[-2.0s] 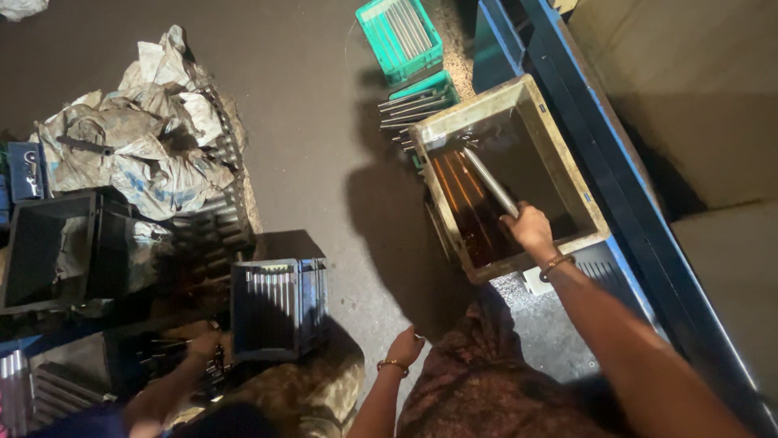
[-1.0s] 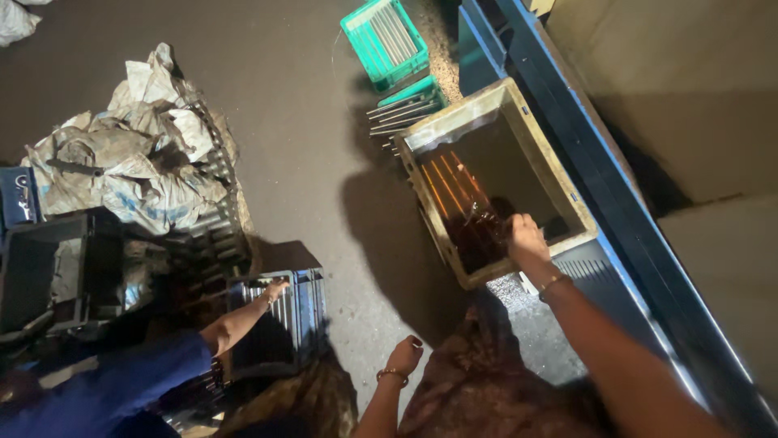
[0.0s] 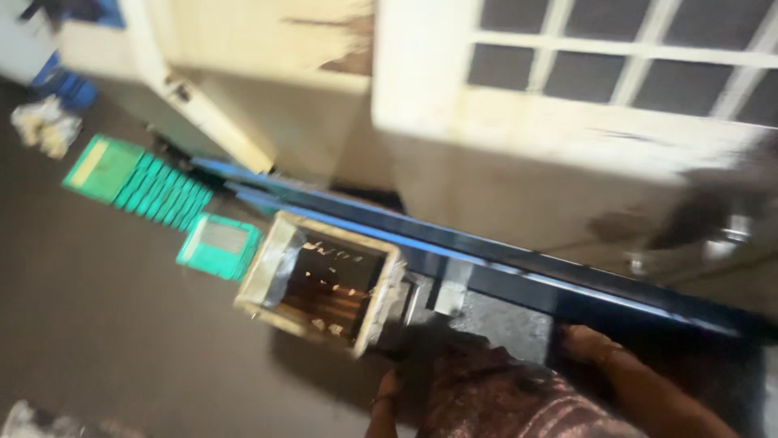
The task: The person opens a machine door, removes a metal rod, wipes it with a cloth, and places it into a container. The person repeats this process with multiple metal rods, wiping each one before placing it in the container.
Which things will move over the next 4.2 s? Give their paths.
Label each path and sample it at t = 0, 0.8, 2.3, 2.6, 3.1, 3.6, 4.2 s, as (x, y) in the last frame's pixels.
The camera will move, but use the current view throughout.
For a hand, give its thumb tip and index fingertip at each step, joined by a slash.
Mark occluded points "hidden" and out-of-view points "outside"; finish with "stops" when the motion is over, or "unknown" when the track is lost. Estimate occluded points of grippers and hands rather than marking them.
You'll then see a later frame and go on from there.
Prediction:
left hand: (413, 366)/(406, 361) (613, 240)/(612, 223) (699, 196)/(776, 167) stops
right hand: (556, 340)/(553, 331) (733, 375)/(725, 354) outside outside outside stops

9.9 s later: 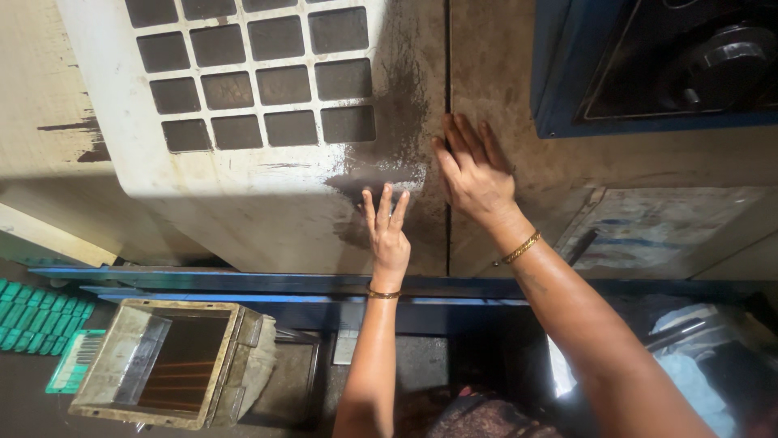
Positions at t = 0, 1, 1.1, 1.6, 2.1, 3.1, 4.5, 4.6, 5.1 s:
left hand: (391, 221)/(408, 195) (391, 221)/(408, 194) (391, 222)/(408, 195) (391, 221)/(408, 194) (390, 221)/(408, 194) (391, 221)/(408, 195) (392, 222)/(407, 196) (391, 223)/(407, 196) (388, 224)/(388, 194)

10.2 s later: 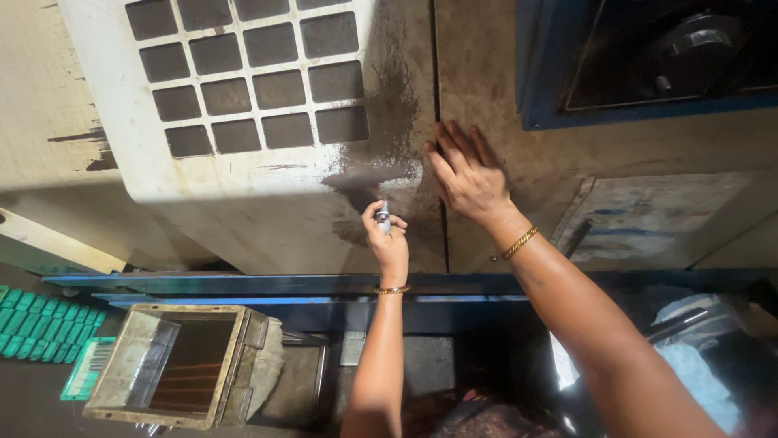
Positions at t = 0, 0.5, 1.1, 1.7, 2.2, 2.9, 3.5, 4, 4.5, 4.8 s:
white machine door with grid window: (265, 123) (264, 122) (266, 122) (267, 124) (267, 122) (264, 122) (203, 134) (114, 160) (82, 167) (82, 162)
left hand: (391, 227)/(381, 203) (392, 226)/(382, 202) (393, 226)/(382, 202) (393, 226)/(382, 202) (393, 226)/(382, 201) (385, 223)/(379, 199) (332, 229)/(323, 208) (247, 241)/(239, 229) (219, 243)/(211, 235) (221, 241)/(212, 233)
right hand: (436, 173)/(430, 142) (436, 173)/(430, 141) (436, 170)/(429, 141) (436, 171)/(431, 142) (436, 171)/(430, 141) (437, 171)/(429, 141) (432, 176)/(426, 146) (432, 178)/(426, 156) (462, 184)/(456, 171) (468, 187)/(465, 172)

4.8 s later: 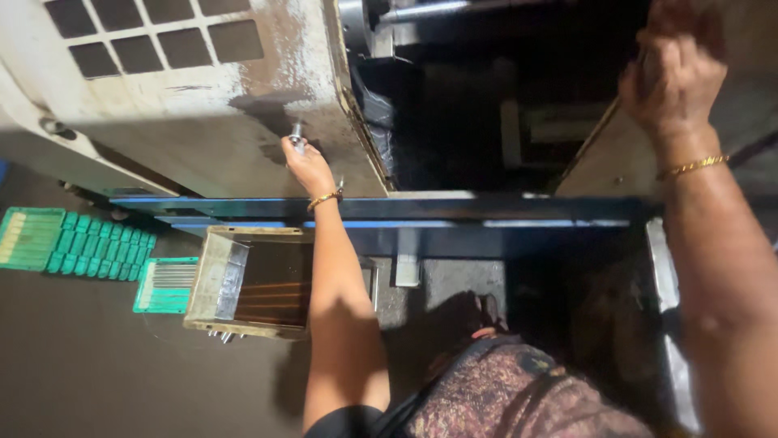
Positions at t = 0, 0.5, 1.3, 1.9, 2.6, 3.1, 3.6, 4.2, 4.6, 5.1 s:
white machine door with grid window: (163, 43) (152, 43) (155, 40) (152, 42) (152, 28) (158, 43) (156, 50) (160, 36) (156, 35) (157, 47)
shiny metal rod: (459, 7) (459, 7) (459, 7) (459, 7) (459, 7) outside outside (514, 11) (514, 116) (546, 198)
left hand: (305, 146)/(297, 137) (301, 144)/(295, 137) (302, 146)/(296, 139) (308, 145)/(303, 142) (318, 151)/(316, 148) (318, 155)/(317, 151) (318, 162)/(316, 157) (321, 157)/(317, 153) stops
right hand: (641, 69)/(649, 45) (653, 60)/(655, 42) (653, 60)/(659, 44) (655, 50)/(663, 30) (530, 53)/(546, 16) outside outside (520, 3)/(515, 11) (523, 96)/(515, 102) (537, 207)/(536, 205)

